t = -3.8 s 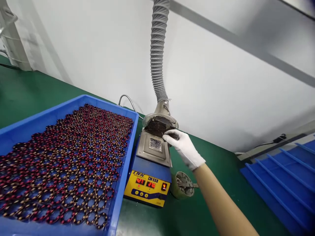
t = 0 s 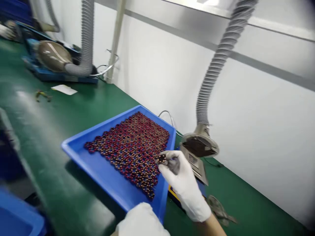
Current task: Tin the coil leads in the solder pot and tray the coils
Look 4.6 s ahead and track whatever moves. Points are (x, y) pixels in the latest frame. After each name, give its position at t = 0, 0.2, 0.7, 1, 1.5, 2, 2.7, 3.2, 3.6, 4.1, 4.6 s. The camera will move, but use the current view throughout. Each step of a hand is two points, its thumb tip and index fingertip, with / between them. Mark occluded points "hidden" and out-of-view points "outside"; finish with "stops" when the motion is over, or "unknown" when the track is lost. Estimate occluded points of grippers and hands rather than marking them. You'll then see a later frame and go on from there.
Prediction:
red and copper wound toroidal coil: (162, 159) (109, 165) hidden hidden hidden hidden hidden hidden hidden hidden hidden
red and copper wound toroidal coil: hidden hidden hidden outside outside outside (287, 227) (276, 219) (275, 216) (279, 218) (276, 228)
right hand: (160, 164)/(164, 157) (106, 166)/(103, 167) (116, 160)/(111, 152) outside outside (284, 227)/(278, 212) (268, 215)/(252, 198) (251, 210)/(238, 194) (258, 212)/(241, 198) (277, 218)/(258, 201) (266, 224)/(240, 204)

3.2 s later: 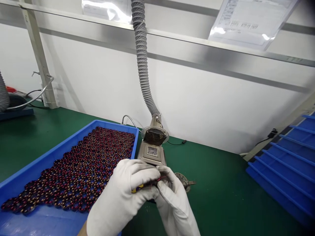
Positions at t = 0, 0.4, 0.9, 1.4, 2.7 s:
red and copper wound toroidal coil: (157, 182) (153, 180) (160, 179) (155, 190) (153, 185)
left hand: (158, 187)/(164, 176) (154, 185)/(158, 171) (152, 189)/(160, 168) (140, 169)/(140, 173) (142, 165)/(143, 165)
right hand: (158, 181)/(157, 170) (160, 180)/(155, 173) (169, 177)/(162, 170) (162, 187)/(155, 179) (152, 190)/(156, 193)

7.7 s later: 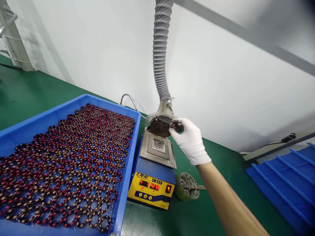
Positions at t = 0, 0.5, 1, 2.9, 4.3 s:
red and copper wound toroidal coil: (177, 127) (195, 152) outside hidden hidden
right hand: (172, 128)/(171, 122) (189, 159)/(199, 158) outside outside unknown

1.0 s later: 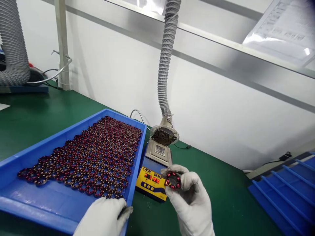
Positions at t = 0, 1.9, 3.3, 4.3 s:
left hand: (124, 206)/(122, 219) outside (187, 196)/(194, 190) (185, 189)/(191, 192)
right hand: (168, 186)/(184, 192) (114, 177)/(100, 169) (215, 185)/(205, 194) (178, 187)/(174, 177)

